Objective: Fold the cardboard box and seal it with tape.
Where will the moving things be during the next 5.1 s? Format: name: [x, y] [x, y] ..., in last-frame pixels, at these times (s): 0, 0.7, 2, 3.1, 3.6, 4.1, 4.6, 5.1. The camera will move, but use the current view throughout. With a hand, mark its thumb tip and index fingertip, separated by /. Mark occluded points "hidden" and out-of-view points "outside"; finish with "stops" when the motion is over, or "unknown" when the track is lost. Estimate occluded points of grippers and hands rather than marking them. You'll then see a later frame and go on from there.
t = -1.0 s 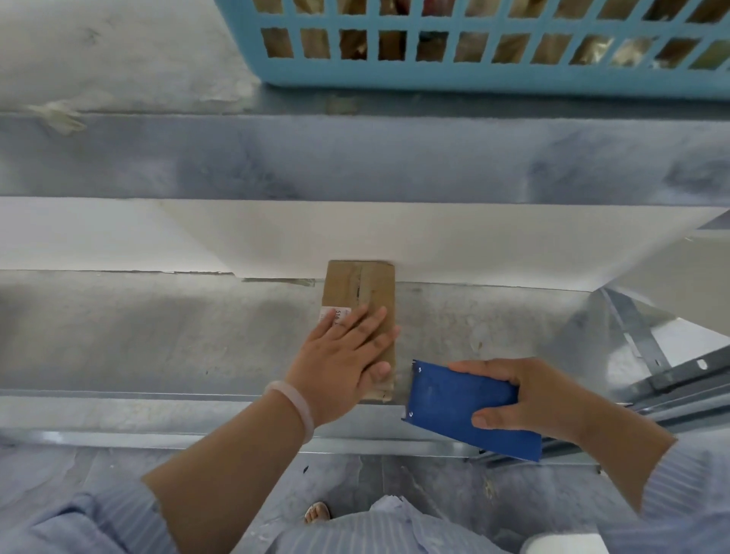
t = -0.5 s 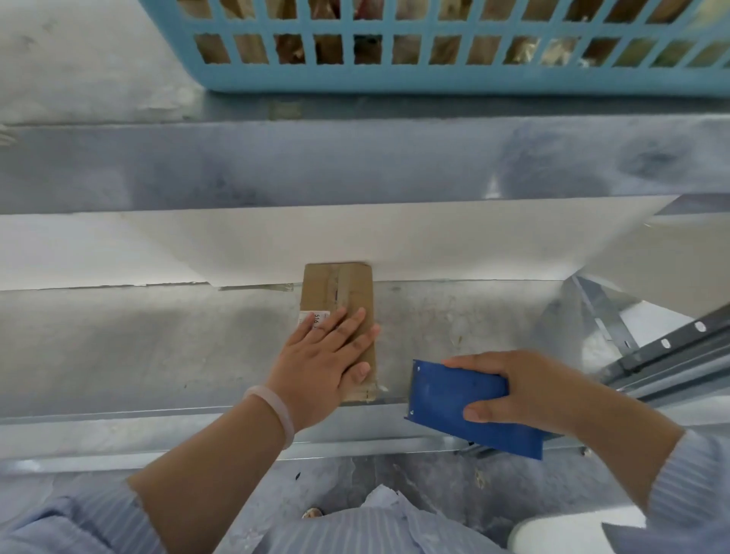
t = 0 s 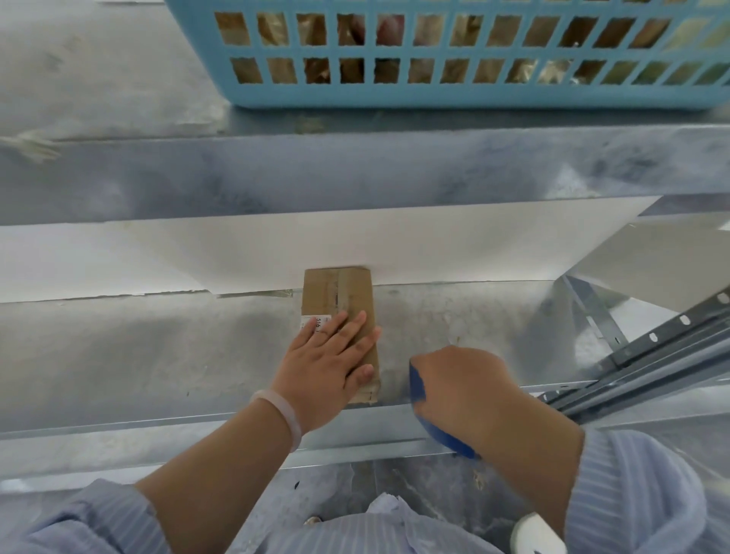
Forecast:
small cardboard box with barcode label: [340, 331] [340, 331] [332, 331] [325, 328] [327, 329] [306, 367] [299, 354] [306, 357]
blue tape dispenser with yellow tape: [439, 420] [482, 324] [465, 331] stops
left hand: [369, 363]/[376, 328] [366, 360]/[374, 320] [309, 363]/[292, 324] [315, 361]/[293, 320] [292, 346]/[305, 324] [276, 349]/[277, 307] [285, 355]/[286, 314] [261, 344]/[248, 302]
right hand: [436, 396]/[434, 398] [458, 369]/[456, 323] [365, 366]/[358, 342] [345, 356]/[352, 332] [367, 345]/[357, 335] [353, 332]/[358, 311] [307, 354]/[329, 309] [349, 348]/[371, 304]

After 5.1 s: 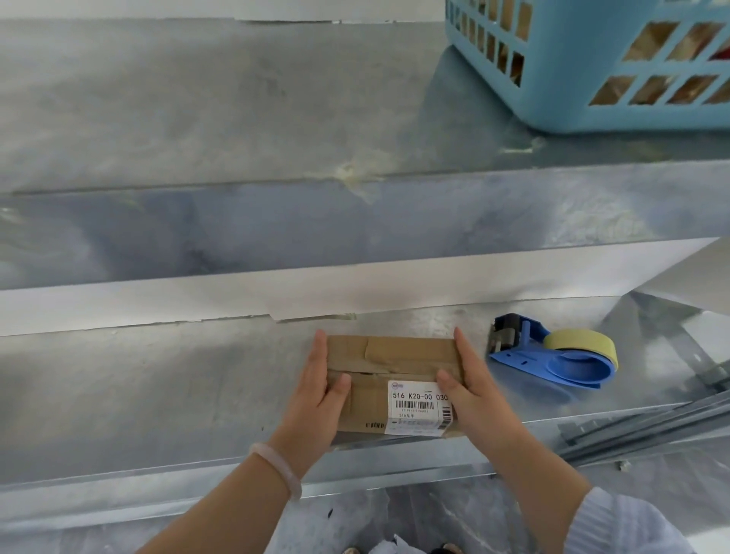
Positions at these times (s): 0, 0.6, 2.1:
small cardboard box with barcode label: [391, 386] [388, 395] outside
left hand: [345, 374]/[327, 328] [350, 432]/[301, 361] outside
right hand: [436, 375]/[455, 327] [429, 365]/[442, 323] outside

